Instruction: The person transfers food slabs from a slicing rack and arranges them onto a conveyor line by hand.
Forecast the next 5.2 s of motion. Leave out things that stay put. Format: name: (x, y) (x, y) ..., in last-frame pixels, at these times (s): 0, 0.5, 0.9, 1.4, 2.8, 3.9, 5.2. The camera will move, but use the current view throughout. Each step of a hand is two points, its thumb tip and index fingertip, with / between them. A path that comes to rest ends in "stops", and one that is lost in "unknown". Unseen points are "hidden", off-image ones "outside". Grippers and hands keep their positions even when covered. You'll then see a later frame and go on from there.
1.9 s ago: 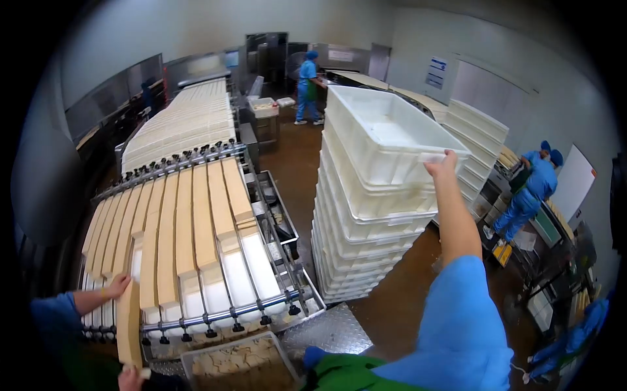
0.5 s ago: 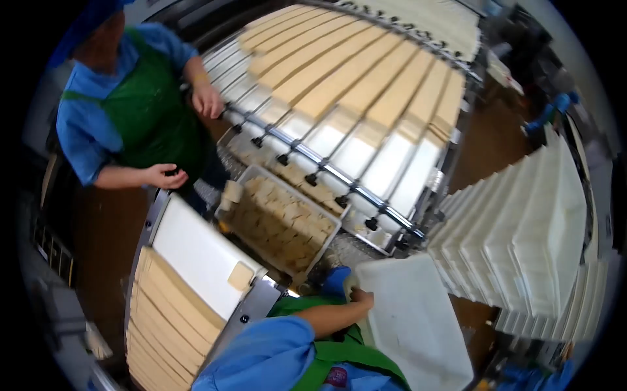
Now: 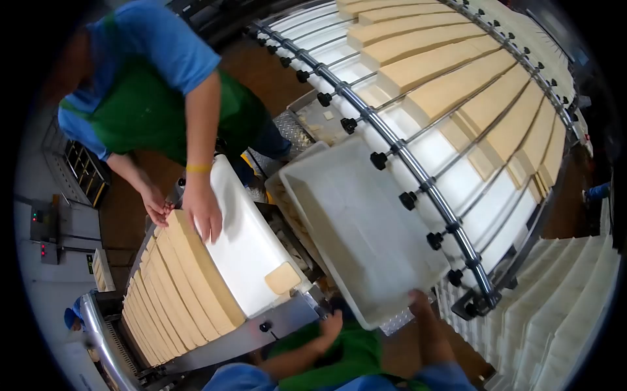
white plastic bin: (362, 230) (314, 217) (311, 221) (309, 220) (313, 221) (318, 200) (318, 200)
long beige food slab: hidden hidden hidden hidden hidden (178, 284) (250, 224)
left hand: (338, 310)/(326, 300) (296, 321)/(303, 320) (317, 320)/(304, 310) (320, 317)/(309, 307) (328, 329)/(328, 324) (226, 326)/(203, 334) (250, 289)/(217, 269)
right hand: (408, 302)/(408, 296) (363, 260)/(362, 263) (364, 257)/(365, 261) (360, 267)/(361, 272) (368, 266)/(380, 268) (240, 239)/(237, 229) (277, 179)/(321, 146)

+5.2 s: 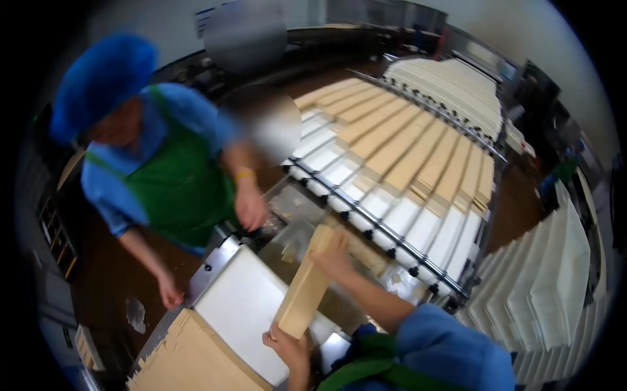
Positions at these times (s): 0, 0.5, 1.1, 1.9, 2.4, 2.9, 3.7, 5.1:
long beige food slab: (306, 282) (453, 272) (460, 254) (473, 222) (480, 204) stops
long beige food slab: hidden hidden hidden (230, 363) (223, 359) (211, 357) (252, 318) (450, 221)
left hand: (303, 331)/(275, 322) (450, 307)/(456, 282) (463, 280)/(469, 260) (373, 271)/(358, 259) (275, 381)/outside (267, 375)/(242, 385) (289, 359)/(260, 358) (444, 260)/(441, 242)
right hand: (313, 253)/(335, 230) (470, 228)/(476, 228) (480, 205)/(480, 206) (425, 211)/(428, 197) (326, 282)/(323, 277) (232, 329)/(223, 310) (242, 291)/(248, 263) (451, 189)/(453, 191)

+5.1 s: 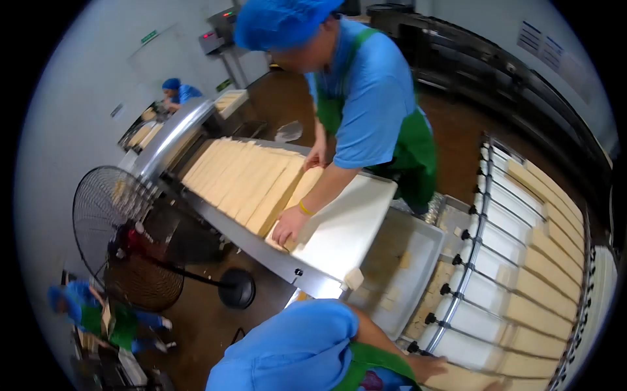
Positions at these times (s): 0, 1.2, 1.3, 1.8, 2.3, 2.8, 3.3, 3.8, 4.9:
long beige food slab: (468, 379) (484, 387) (484, 387) (484, 387) (484, 387) (484, 387) (484, 387) (484, 387) hidden
long beige food slab: hidden (292, 196) (292, 196) (289, 192) (285, 185) (322, 205) (422, 290) (458, 348) (489, 355)
small square beige slice: hidden (421, 311) (393, 293) hidden hidden hidden hidden hidden hidden
left hand: (424, 380)/(445, 371) (412, 303)/(424, 282) (376, 271)/(377, 248) (275, 239)/(263, 221) (282, 231)/(268, 215) (292, 243)/(286, 220) (367, 287)/(386, 260) (414, 343)/(440, 330) (380, 281)/(388, 266)
right hand: (503, 373)/(501, 377) (502, 353)/(514, 356) (487, 327)/(496, 325) (359, 235)/(364, 229) (301, 168)/(315, 159) (339, 187)/(364, 183) (466, 303)/(480, 320) (498, 353)/(493, 360) (436, 323)/(457, 313)

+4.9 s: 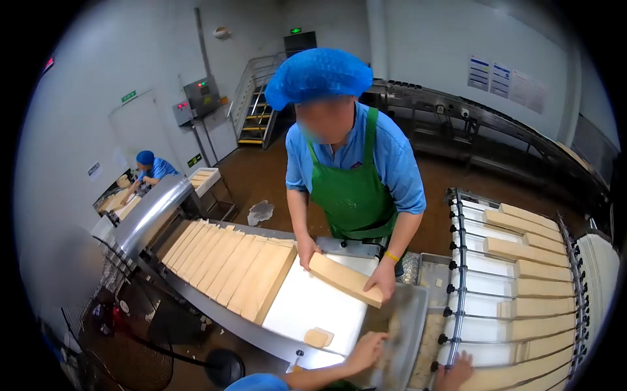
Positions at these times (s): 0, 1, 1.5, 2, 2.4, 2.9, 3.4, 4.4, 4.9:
long beige food slab: (271, 282) (272, 273) (272, 272) (331, 291) (427, 328) (478, 352) (495, 350) (504, 350) (504, 350)
left hand: (382, 347)/(387, 334) (271, 321)/(254, 304) (274, 316)/(257, 299) (300, 327)/(294, 306) (375, 343)/(384, 317) (441, 358)/(458, 339) (456, 356)/(474, 340) (260, 314)/(240, 303) (269, 311)/(249, 297)
right hand: (442, 368)/(459, 354) (305, 284)/(316, 272) (281, 253)/(294, 244) (345, 279)/(369, 273) (464, 328)/(481, 338) (512, 346)/(509, 353) (513, 340)/(523, 343) (328, 313)/(331, 300) (276, 253)/(287, 242)

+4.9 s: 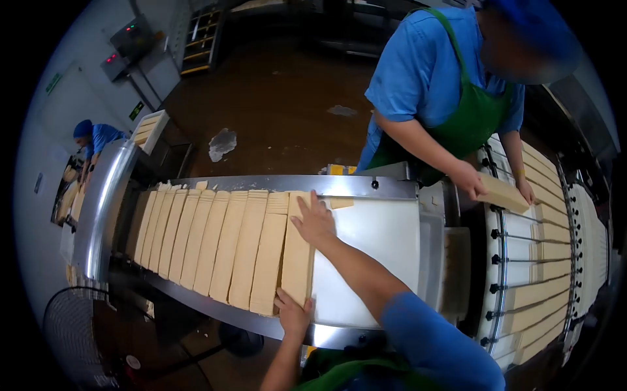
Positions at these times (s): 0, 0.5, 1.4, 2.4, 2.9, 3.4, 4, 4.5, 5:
long beige food slab: (299, 249) (363, 257) (523, 274) (540, 275) stops
long beige food slab: hidden hidden hidden hidden (318, 286) (289, 261) (286, 253) (353, 260) (491, 278)
left hand: (311, 301)/(277, 290) (333, 308)/(310, 286) (503, 287)/(512, 263) (492, 283)/(500, 264) (449, 310)/(457, 296) (291, 313)/(262, 305) (297, 304)/(268, 296) (327, 312)/(305, 293) (427, 298)/(429, 274)
right hand: (295, 218)/(304, 197) (358, 228)/(382, 214) (536, 265)/(532, 269) (513, 270)/(513, 261) (510, 269)/(513, 265) (454, 289)/(452, 283) (292, 220)/(303, 197) (352, 224)/(374, 207) (499, 260)/(513, 263)

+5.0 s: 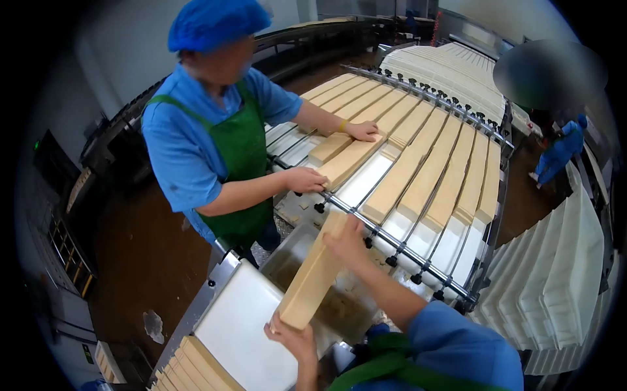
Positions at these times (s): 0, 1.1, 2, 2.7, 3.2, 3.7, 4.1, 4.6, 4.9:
long beige food slab: (315, 271) (371, 169) (375, 163) (376, 171) (376, 171) hidden hidden hidden hidden
long beige food slab: hidden hidden hidden (222, 385) (217, 378) (210, 379) (212, 376) (284, 321) (418, 279)
small square beige slice: hidden (333, 204) (332, 258) hidden hidden hidden hidden hidden hidden
left hand: (302, 325)/(275, 315) (338, 209)/(327, 192) (336, 266)/(319, 255) (331, 322)/(313, 314) outside (258, 389)/outside (263, 388)/outside (294, 355)/(270, 352) (382, 323)/(381, 311)
right hand: (325, 236)/(347, 215) (387, 148)/(391, 148) (394, 146)/(411, 141) (393, 151)/(402, 144) (310, 295)/(303, 294) (215, 355)/(205, 336) (195, 353)/(191, 334) (283, 288)/(301, 259) (437, 233)/(452, 229)

